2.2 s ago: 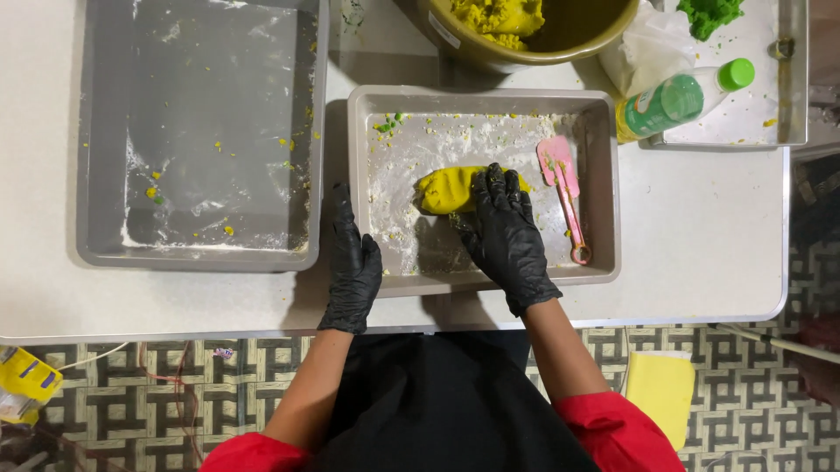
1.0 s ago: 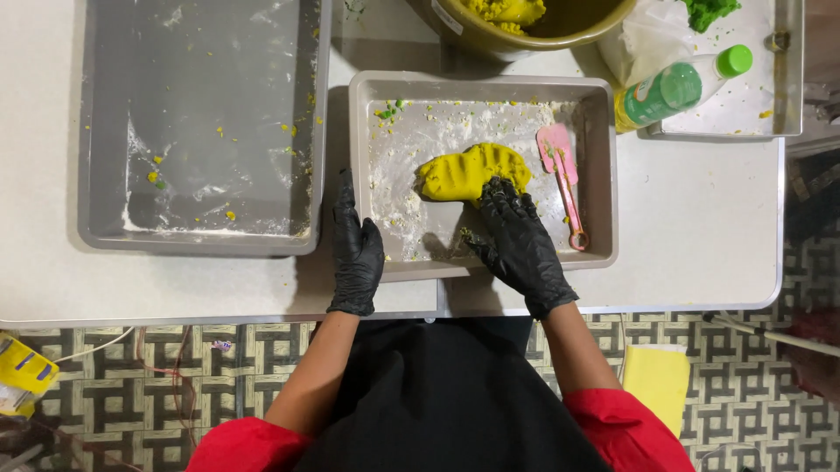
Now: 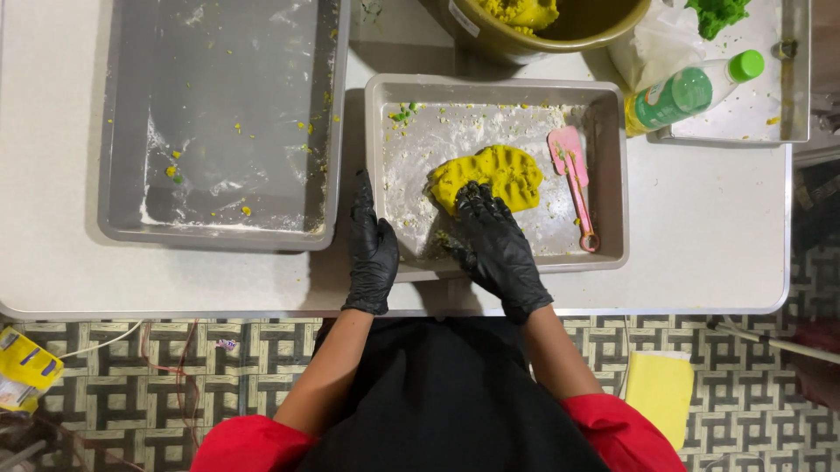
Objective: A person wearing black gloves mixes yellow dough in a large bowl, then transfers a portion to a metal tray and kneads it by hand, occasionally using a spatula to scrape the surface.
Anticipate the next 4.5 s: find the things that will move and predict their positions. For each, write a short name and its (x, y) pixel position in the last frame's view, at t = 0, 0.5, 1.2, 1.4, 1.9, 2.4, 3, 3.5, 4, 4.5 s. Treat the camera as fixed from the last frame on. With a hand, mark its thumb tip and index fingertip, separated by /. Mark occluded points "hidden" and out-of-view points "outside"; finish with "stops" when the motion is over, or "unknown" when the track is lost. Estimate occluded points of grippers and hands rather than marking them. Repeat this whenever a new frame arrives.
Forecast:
lump of yellow dough: (486, 178) (490, 175) (479, 179) (478, 178) (484, 178) (471, 178) (473, 181) (454, 186) (478, 198) (454, 199)
right hand: (447, 248)/(457, 197) (428, 245)/(442, 184) (482, 210)/(490, 159) (466, 225)/(483, 164) (515, 196)/(545, 148) (491, 176)/(509, 157) (517, 168)/(520, 134) (428, 203)/(440, 162) (489, 189)/(497, 164) (460, 222)/(448, 177)

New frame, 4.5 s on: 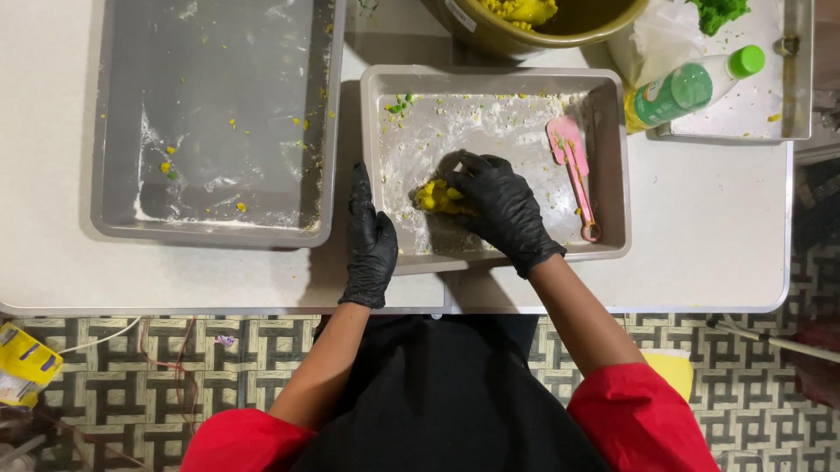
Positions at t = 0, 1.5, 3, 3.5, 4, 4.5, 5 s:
lump of yellow dough: (449, 198) (476, 144) (528, 170) (484, 187) (482, 175) (507, 185) (465, 174)
right hand: (456, 221)/(443, 175) (462, 148)/(476, 117) (563, 176)/(557, 136) (480, 221)/(467, 159) (468, 181)/(475, 154) (520, 188)/(525, 145) (452, 196)/(461, 153)

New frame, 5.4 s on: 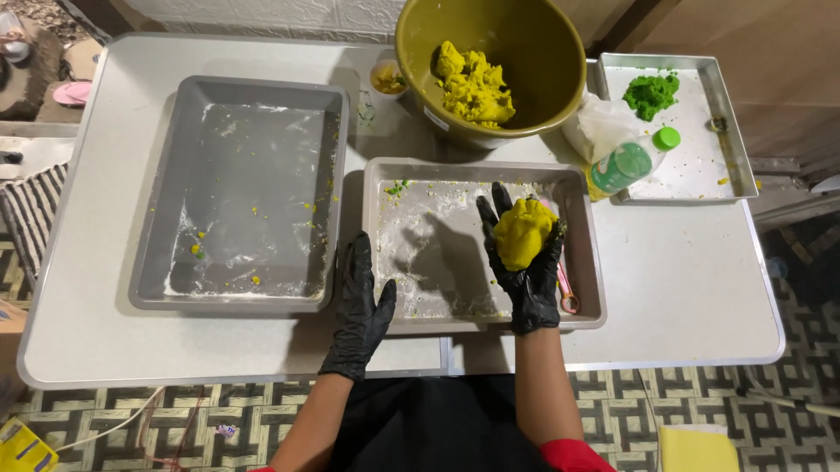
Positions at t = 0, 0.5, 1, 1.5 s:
lump of yellow dough: (524, 232) (514, 217) (526, 243) (533, 225)
right hand: (560, 214)/(526, 201) (541, 212)/(518, 201) (557, 236)/(531, 210) (560, 228)/(527, 206)

